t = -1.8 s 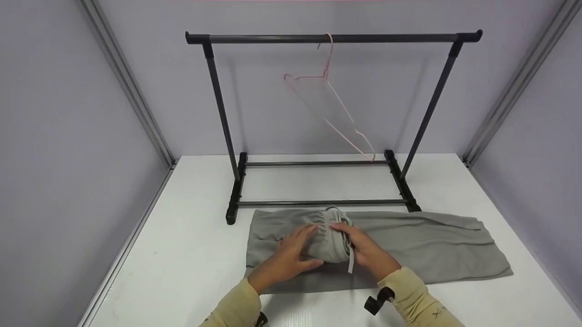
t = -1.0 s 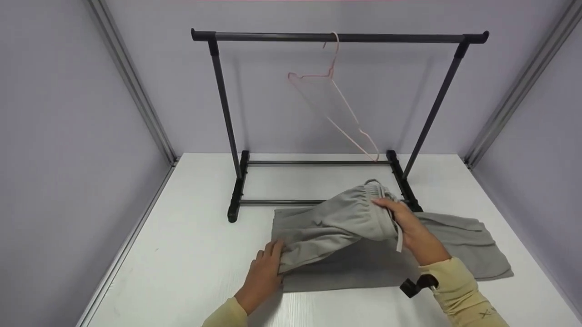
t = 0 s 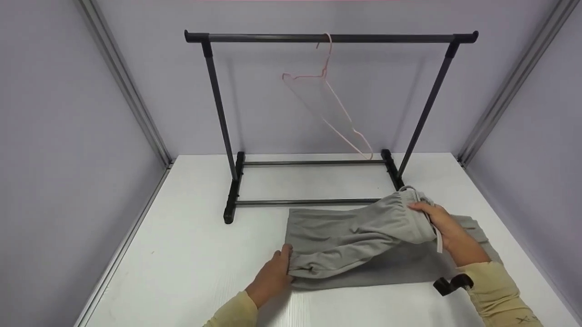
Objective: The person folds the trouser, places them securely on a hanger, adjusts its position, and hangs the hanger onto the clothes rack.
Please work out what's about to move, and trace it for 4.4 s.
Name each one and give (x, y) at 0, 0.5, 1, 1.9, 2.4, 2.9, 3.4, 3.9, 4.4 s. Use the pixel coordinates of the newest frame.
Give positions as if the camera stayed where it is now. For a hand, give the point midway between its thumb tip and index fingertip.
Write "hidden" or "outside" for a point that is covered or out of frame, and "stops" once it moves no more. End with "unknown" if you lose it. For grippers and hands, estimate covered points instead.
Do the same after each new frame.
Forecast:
gray drawstring trousers: (382, 242) (364, 248) (346, 246) (330, 242) (330, 240) (335, 237) (343, 240) (348, 242) (352, 244)
left hand: (290, 262) (261, 248) (241, 248) (231, 252) (237, 255) (248, 258) (254, 259) (257, 260) (261, 260)
right hand: (407, 206) (387, 235) (371, 245) (358, 229) (381, 210) (397, 207) (413, 217) (422, 223) (433, 234)

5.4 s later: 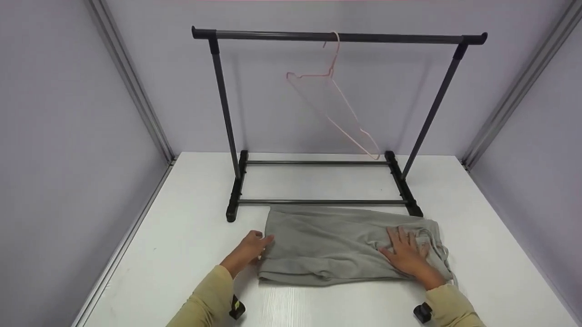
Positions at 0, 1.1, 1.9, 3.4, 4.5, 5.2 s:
gray drawstring trousers: (353, 245) (343, 244) (315, 238) stops
pink wire hanger: (333, 106) (333, 106) (333, 106) (338, 104) (331, 192) (337, 229)
left hand: (267, 236) (269, 214) (239, 227) stops
right hand: (384, 238) (372, 237) (369, 197) (353, 153) (347, 250) (341, 291)

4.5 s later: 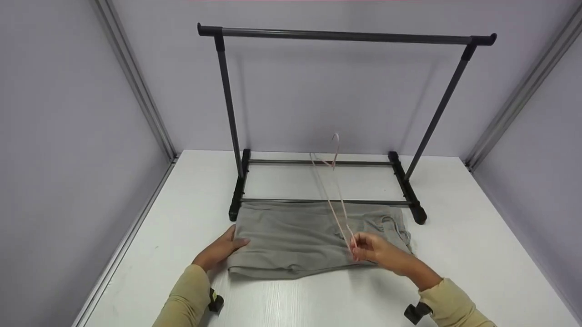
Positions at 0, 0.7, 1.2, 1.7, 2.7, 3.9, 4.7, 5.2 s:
gray drawstring trousers: (318, 239) (319, 238) (318, 239) (318, 239) (317, 239) (342, 238) stops
pink wire hanger: (335, 193) (341, 229) (336, 233) (336, 233) (328, 236) stops
left hand: (243, 229) (244, 230) (244, 230) (244, 229) (244, 230) (324, 220) (327, 254) (322, 235)
right hand: (352, 251) (345, 292) (343, 295) (361, 225) (342, 230) stops

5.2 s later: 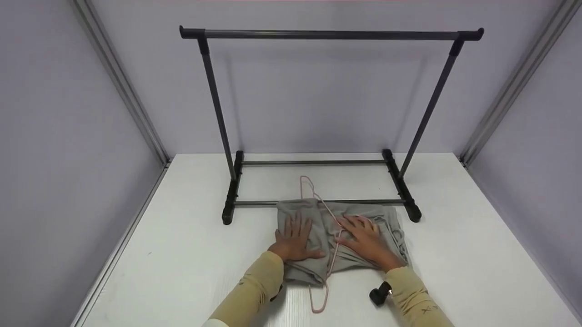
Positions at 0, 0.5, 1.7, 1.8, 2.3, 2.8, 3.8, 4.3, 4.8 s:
pink wire hanger: (325, 236) (325, 236) (325, 235) (325, 234) (324, 231) (321, 232) (310, 233) (303, 233) (300, 233)
left hand: (316, 236) (316, 234) (315, 236) (315, 236) (320, 225) (328, 219) (311, 215) (302, 215) (299, 213)
right hand: (337, 231) (337, 230) (340, 234) (340, 231) (336, 217) (328, 205) (323, 231) (316, 224) (311, 227)

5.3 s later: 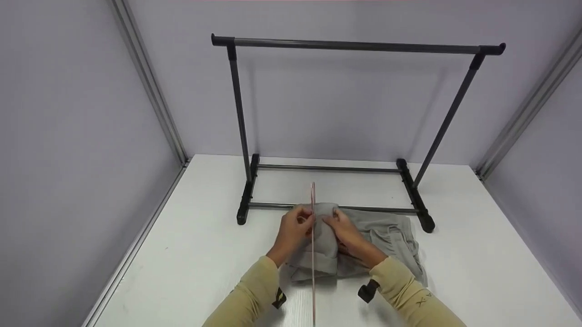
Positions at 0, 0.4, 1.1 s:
right hand: (323, 213) (337, 192) unknown

